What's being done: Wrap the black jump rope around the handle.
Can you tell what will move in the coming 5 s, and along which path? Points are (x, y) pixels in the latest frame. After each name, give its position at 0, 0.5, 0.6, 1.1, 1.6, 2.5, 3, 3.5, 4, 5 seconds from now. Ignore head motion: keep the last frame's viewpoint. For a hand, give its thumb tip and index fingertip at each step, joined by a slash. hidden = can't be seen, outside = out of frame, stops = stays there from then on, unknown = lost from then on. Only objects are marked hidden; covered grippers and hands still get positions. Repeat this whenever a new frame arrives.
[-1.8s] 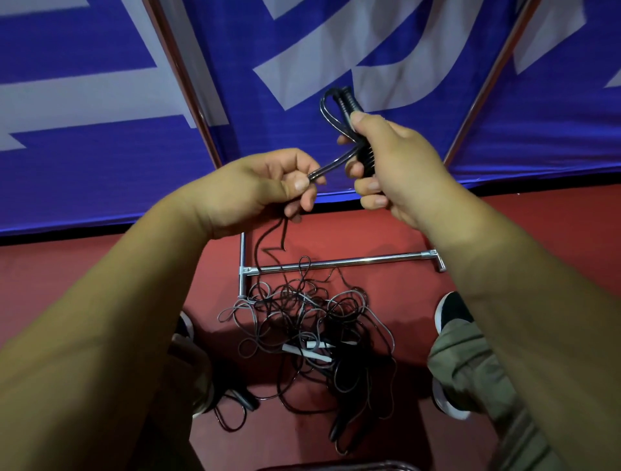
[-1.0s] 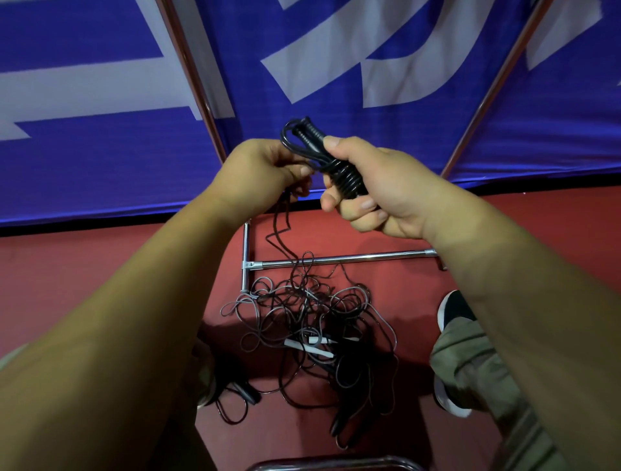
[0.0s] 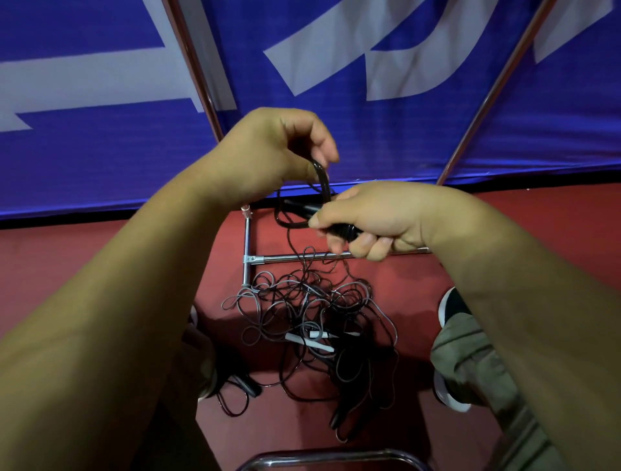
black jump rope: (325, 218) (337, 185) (334, 184) (355, 159) (362, 153) (340, 178) (349, 176) (346, 175) (353, 166) (345, 173)
left hand: (312, 181)/(324, 162) (315, 216)/(315, 204) (316, 210)/(306, 208) (326, 159)/(331, 168) (316, 175)/(332, 175) (308, 142)/(318, 136) (314, 142)/(325, 146) (317, 139)/(324, 148) (315, 120)/(338, 189) (321, 199)/(330, 216)
right hand: (315, 227)/(326, 230) (331, 194)/(335, 197) (321, 193)/(327, 197) (355, 122)/(344, 165) (350, 128)/(355, 153) (322, 148)/(317, 172) (327, 144)/(326, 177) (329, 145)/(329, 189) (339, 136)/(336, 176) (328, 160)/(339, 171)

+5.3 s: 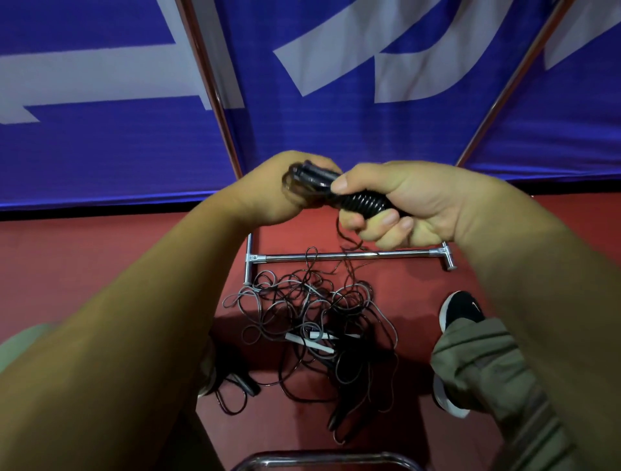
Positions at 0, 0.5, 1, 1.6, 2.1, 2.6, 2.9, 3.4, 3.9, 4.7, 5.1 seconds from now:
black jump rope: (351, 199) (353, 238) (347, 198) (356, 178) (358, 172) (354, 175) (343, 179) (346, 185) (341, 206) (354, 218) (343, 200)
left hand: (333, 196)/(336, 201) (347, 195)/(356, 190) (319, 206)/(325, 190) (332, 158)/(331, 178) (327, 198)/(335, 208) (338, 200)/(331, 216) (326, 190)/(314, 212) (318, 185)/(316, 194) (314, 199)/(314, 195) (317, 205)/(334, 191) (312, 196)/(306, 210)
right hand: (336, 189)/(337, 201) (334, 242)/(343, 241) (336, 203)/(346, 208) (355, 148)/(349, 178) (345, 151)/(351, 170) (340, 161)/(346, 168) (322, 157)/(327, 167) (332, 165)/(336, 176) (322, 190)/(326, 208) (336, 209)/(342, 221) (325, 174)/(333, 193)

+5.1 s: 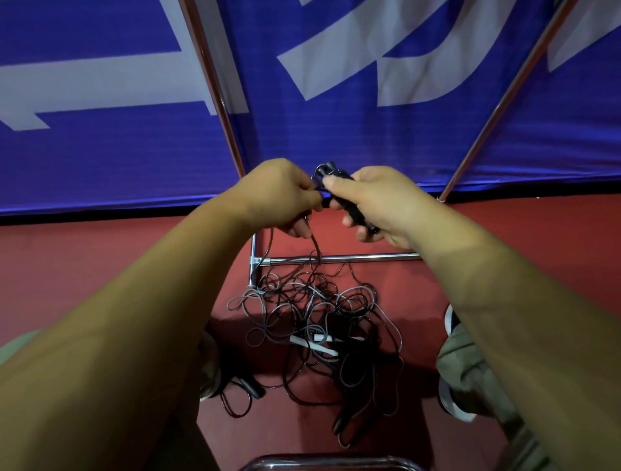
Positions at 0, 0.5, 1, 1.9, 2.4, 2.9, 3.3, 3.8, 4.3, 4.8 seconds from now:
black jump rope: (346, 203) (359, 178) (366, 172) (347, 240) (357, 212) (362, 185) (369, 181) (357, 187) (336, 245) (340, 238)
left hand: (315, 199)/(309, 212) (334, 184)/(319, 179) (318, 190)/(333, 192) (328, 195)/(331, 192) (313, 211)/(321, 190) (327, 145)/(332, 177) (330, 165)/(341, 188) (326, 212)/(327, 209) (319, 206)/(329, 204) (331, 193)/(333, 185)
right hand: (328, 177)/(336, 196) (346, 141)/(339, 169) (349, 144)/(346, 168) (317, 232)/(324, 247) (334, 194)/(343, 210) (352, 141)/(340, 172) (355, 144)/(351, 168) (338, 158)/(338, 184) (308, 228)/(302, 267) (311, 222)/(321, 236)

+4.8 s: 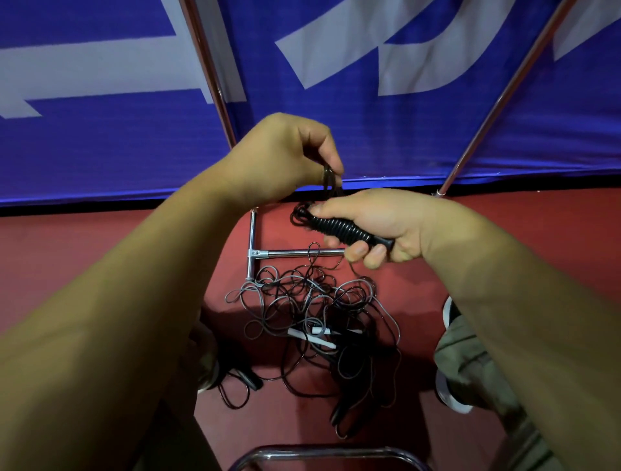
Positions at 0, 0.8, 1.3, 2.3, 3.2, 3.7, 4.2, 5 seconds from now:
black jump rope: (340, 229) (350, 192) (361, 176) (352, 197) (353, 207) (355, 190) (357, 189) (373, 174)
left hand: (331, 183)/(333, 174) (325, 195)/(309, 199) (319, 138)/(326, 160) (311, 181)/(324, 180) (316, 191)/(317, 175) (333, 177)/(326, 184) (328, 203)/(321, 203) (326, 168)/(331, 181)
right hand: (310, 212)/(319, 227) (338, 145)/(330, 171) (359, 128)/(349, 154) (330, 169)/(316, 214) (332, 172)/(337, 200) (340, 146)/(337, 170) (339, 141)/(339, 166) (361, 131)/(349, 162)

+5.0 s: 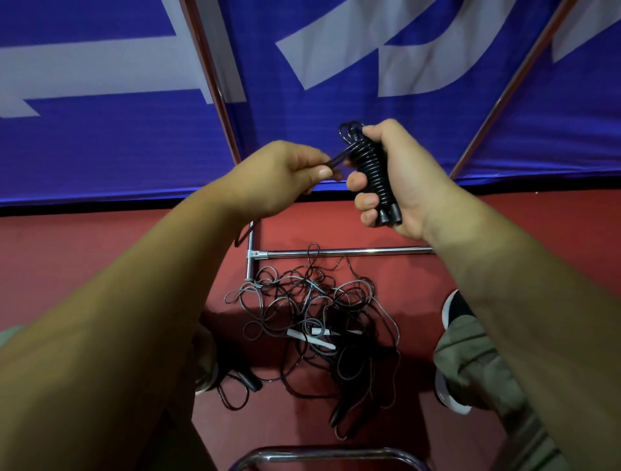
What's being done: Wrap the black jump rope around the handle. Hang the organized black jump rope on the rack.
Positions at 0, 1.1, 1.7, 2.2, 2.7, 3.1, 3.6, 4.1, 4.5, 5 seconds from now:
black jump rope: (374, 175) (342, 240) (336, 250) (357, 228) (343, 203) (356, 196) (362, 168) (330, 187) (349, 198) (355, 193)
left hand: (327, 169)/(332, 182) (326, 184)/(335, 175) (314, 182)/(335, 182) (325, 188)/(331, 183) (311, 195)/(295, 199) (326, 160)/(323, 174) (298, 167)/(290, 185) (303, 191)/(320, 185) (303, 163)/(319, 158) (323, 163)/(334, 156)
right hand: (362, 132)/(350, 163) (297, 215)/(308, 231) (291, 231)/(301, 237) (316, 197)/(327, 202) (319, 199)/(329, 195) (343, 142)/(331, 171) (344, 148)/(349, 163) (304, 181)/(321, 184) (338, 156)/(340, 172) (349, 149)/(341, 165)

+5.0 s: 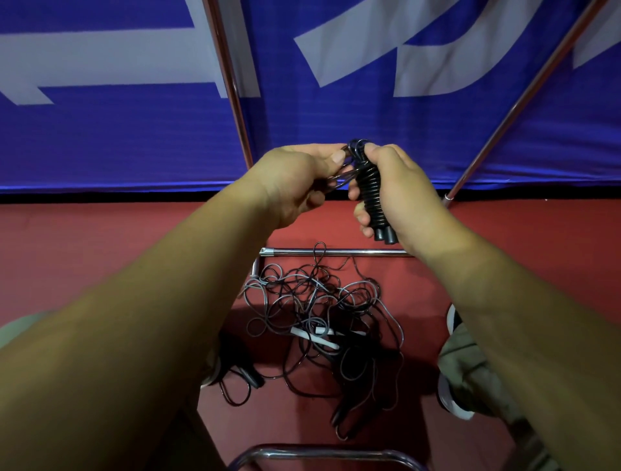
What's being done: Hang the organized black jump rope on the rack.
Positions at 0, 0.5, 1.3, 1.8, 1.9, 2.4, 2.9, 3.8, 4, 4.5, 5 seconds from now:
black jump rope: (371, 192) (372, 191) (364, 197) (367, 197) (366, 201) (357, 213) (356, 234) outside outside outside outside
left hand: (340, 161)/(351, 155) (340, 155)/(344, 151) (328, 165)/(336, 146) (346, 158)/(364, 151) (346, 164)/(355, 159) (347, 139)/(352, 133) (340, 129)/(331, 135) outside unknown
right hand: (368, 148)/(358, 164) (371, 146)/(349, 162) (364, 145)/(348, 171) (365, 140)/(345, 158) (361, 153)/(349, 174) (327, 187)/(336, 191) (321, 201)/(339, 203) outside unknown

